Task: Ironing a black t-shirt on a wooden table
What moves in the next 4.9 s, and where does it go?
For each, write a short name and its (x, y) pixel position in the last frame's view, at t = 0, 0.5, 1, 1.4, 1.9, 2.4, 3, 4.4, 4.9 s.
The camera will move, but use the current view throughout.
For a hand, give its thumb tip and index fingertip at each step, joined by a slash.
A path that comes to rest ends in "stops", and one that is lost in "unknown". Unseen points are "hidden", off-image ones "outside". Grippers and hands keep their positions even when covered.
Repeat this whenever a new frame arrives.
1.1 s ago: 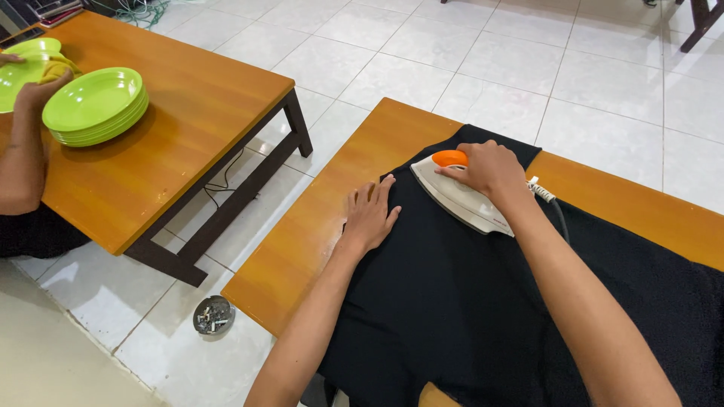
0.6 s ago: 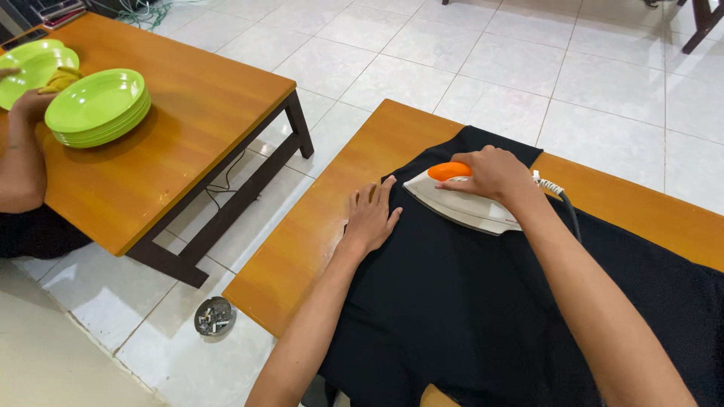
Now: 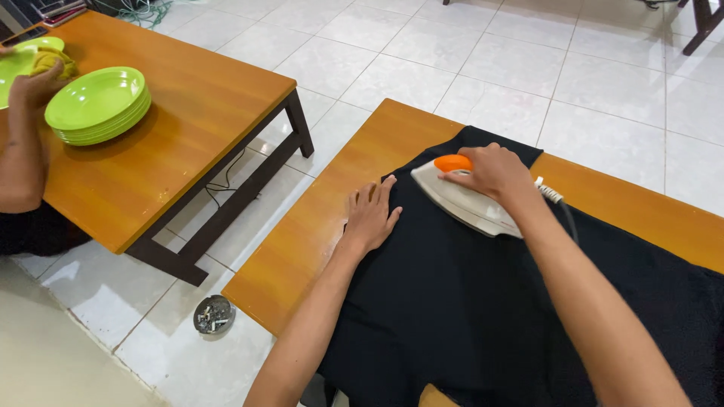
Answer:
white iron with orange handle: (471, 196) (468, 198) (472, 190) (464, 191) (460, 193) (484, 195) (637, 261) (617, 264) (561, 235)
right hand: (439, 179)/(457, 166) (440, 185)/(457, 170) (442, 167)/(462, 155) (435, 170)/(453, 157) (428, 174)/(447, 162) (457, 186)/(466, 169) (606, 243)/(618, 224) (588, 247)/(599, 228) (529, 211)/(551, 204)

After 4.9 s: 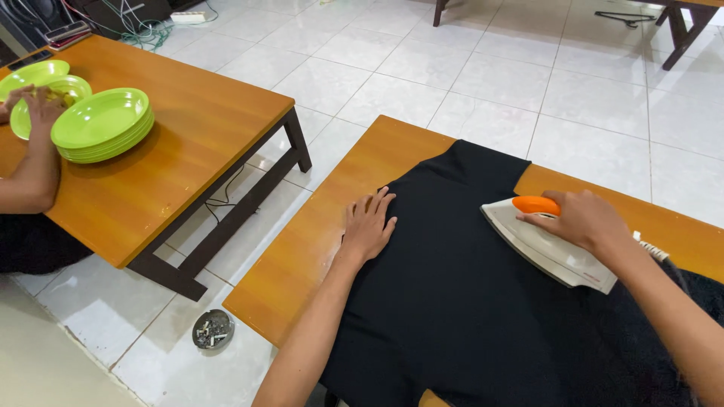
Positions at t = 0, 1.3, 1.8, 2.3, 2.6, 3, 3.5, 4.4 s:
white iron with orange handle: (550, 241) (466, 203) (451, 200) (448, 200) (455, 199) (505, 210) (621, 263) (671, 288)
right hand: (518, 219)/(539, 212) (432, 191)/(448, 177) (418, 183)/(438, 173) (417, 184)/(437, 174) (425, 180)/(443, 171) (476, 198)/(490, 184) (594, 253)/(605, 236) (645, 272)/(663, 253)

